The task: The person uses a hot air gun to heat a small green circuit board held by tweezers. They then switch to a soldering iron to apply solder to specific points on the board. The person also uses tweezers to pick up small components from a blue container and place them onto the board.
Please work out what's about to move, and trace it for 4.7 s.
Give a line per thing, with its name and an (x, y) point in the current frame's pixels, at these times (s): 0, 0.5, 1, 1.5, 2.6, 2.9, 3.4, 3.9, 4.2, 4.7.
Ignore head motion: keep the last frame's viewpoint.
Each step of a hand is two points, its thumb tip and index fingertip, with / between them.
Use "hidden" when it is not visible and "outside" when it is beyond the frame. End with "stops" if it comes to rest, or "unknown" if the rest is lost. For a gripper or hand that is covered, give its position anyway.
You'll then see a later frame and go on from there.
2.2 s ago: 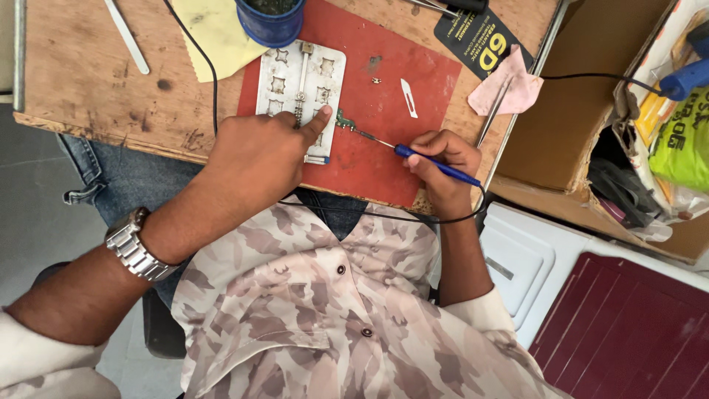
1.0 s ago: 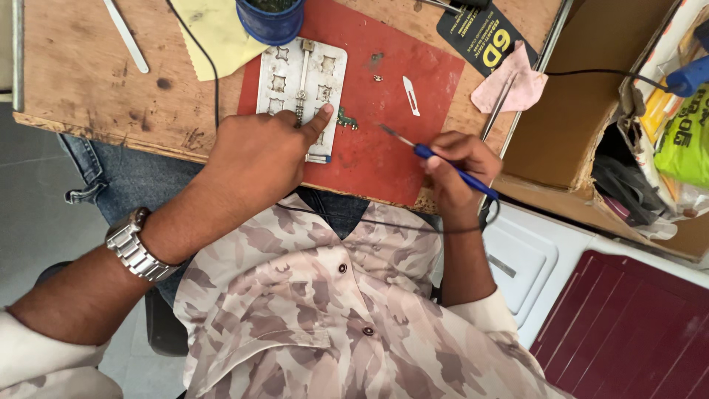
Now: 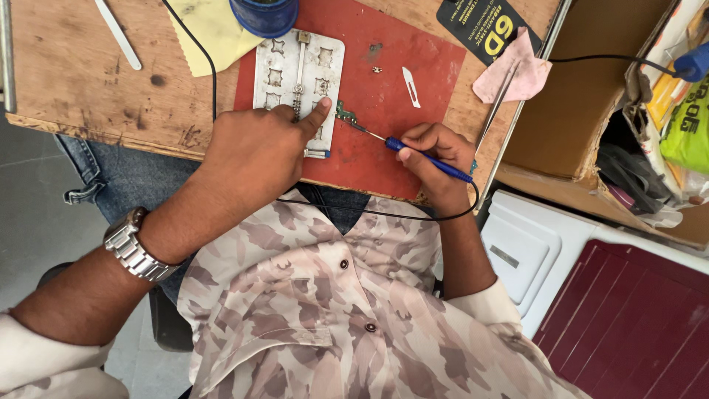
blue soldering iron: (415, 154) (441, 154) (421, 151) (418, 152) (419, 149) (417, 151) (444, 150) (456, 150) (470, 151) (420, 156)
right hand: (404, 150)/(412, 152) (433, 148)/(446, 153) (411, 145)/(420, 146) (407, 146)/(415, 147) (409, 143)/(416, 144) (409, 145)/(416, 146) (433, 150)/(445, 151) (452, 147)/(461, 150) (459, 145)/(467, 144) (408, 147)/(419, 151)

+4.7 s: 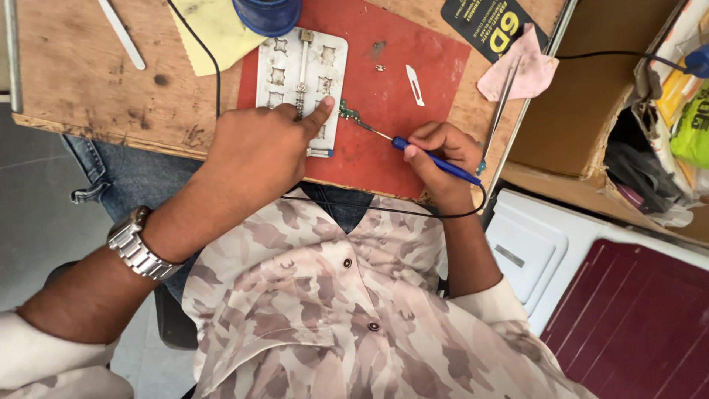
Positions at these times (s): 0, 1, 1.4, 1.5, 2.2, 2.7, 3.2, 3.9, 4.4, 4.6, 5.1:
blue soldering iron: (422, 155) (422, 151) (424, 152) (436, 145) (435, 106) (434, 105) (432, 106) (433, 102) stops
right hand: (409, 146)/(421, 150) (411, 143)/(421, 148) (417, 141)/(426, 147) (428, 134)/(436, 139) (426, 95)/(433, 97) (425, 94)/(431, 97) (427, 95)/(432, 98) (429, 92)/(433, 95) stops

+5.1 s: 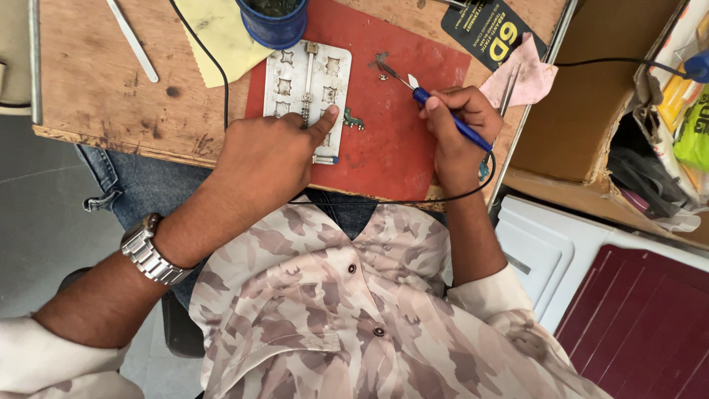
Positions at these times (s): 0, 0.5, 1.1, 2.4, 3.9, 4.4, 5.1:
blue soldering iron: (436, 107) (448, 114) (428, 152) (427, 150) (447, 153) (440, 151) (433, 158)
right hand: (433, 99)/(436, 104) (441, 105)/(446, 110) (413, 144)/(423, 144) (414, 143)/(424, 144) (441, 141)/(449, 146) (434, 141)/(441, 145) (422, 150)/(431, 149)

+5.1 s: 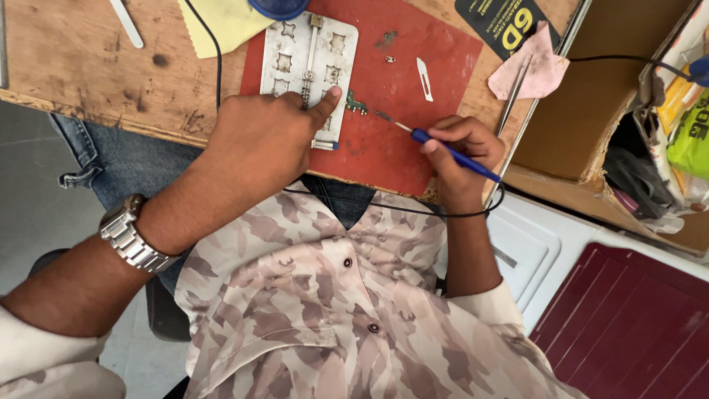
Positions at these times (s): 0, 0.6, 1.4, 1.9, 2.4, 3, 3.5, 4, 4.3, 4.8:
right hand: (429, 137)/(438, 137) (418, 139)/(428, 138) (418, 138)/(426, 137) (421, 136)/(428, 136) (420, 137)/(427, 137) (421, 136)/(428, 137) (422, 135)/(431, 136) (417, 137)/(425, 134) stops

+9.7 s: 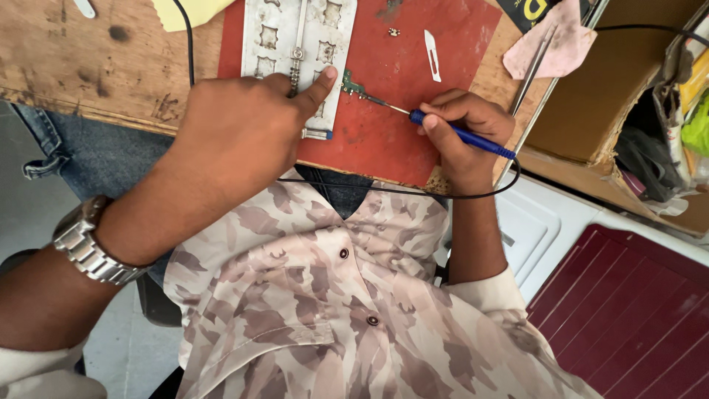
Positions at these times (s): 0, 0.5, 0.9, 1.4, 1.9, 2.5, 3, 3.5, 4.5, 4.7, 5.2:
blue soldering iron: (441, 126) (441, 129) (441, 129) (442, 128) (441, 129) (462, 111) (510, 99) (498, 81) (468, 66) stops
metal tweezers: (533, 70) (533, 70) (533, 70) (533, 70) (533, 70) (533, 70) (533, 70) (533, 70) (566, 90) (595, 99) (580, 84)
left hand: (288, 117)/(328, 73) (288, 120)/(329, 77) (289, 121)/(330, 76) (289, 119)/(331, 76) (288, 120)/(329, 75) (288, 117)/(331, 73) (286, 112)/(329, 72) (286, 117)/(326, 74) outside outside outside
right hand: (429, 114)/(431, 116) (427, 116)/(430, 118) (428, 116)/(429, 116) (430, 115)/(432, 116) (429, 115)/(428, 116) (451, 99)/(458, 94) (491, 85)/(497, 88) (488, 80)/(508, 66) (582, 116)/(570, 103) (584, 128)/(591, 110) (621, 83)/(600, 85)

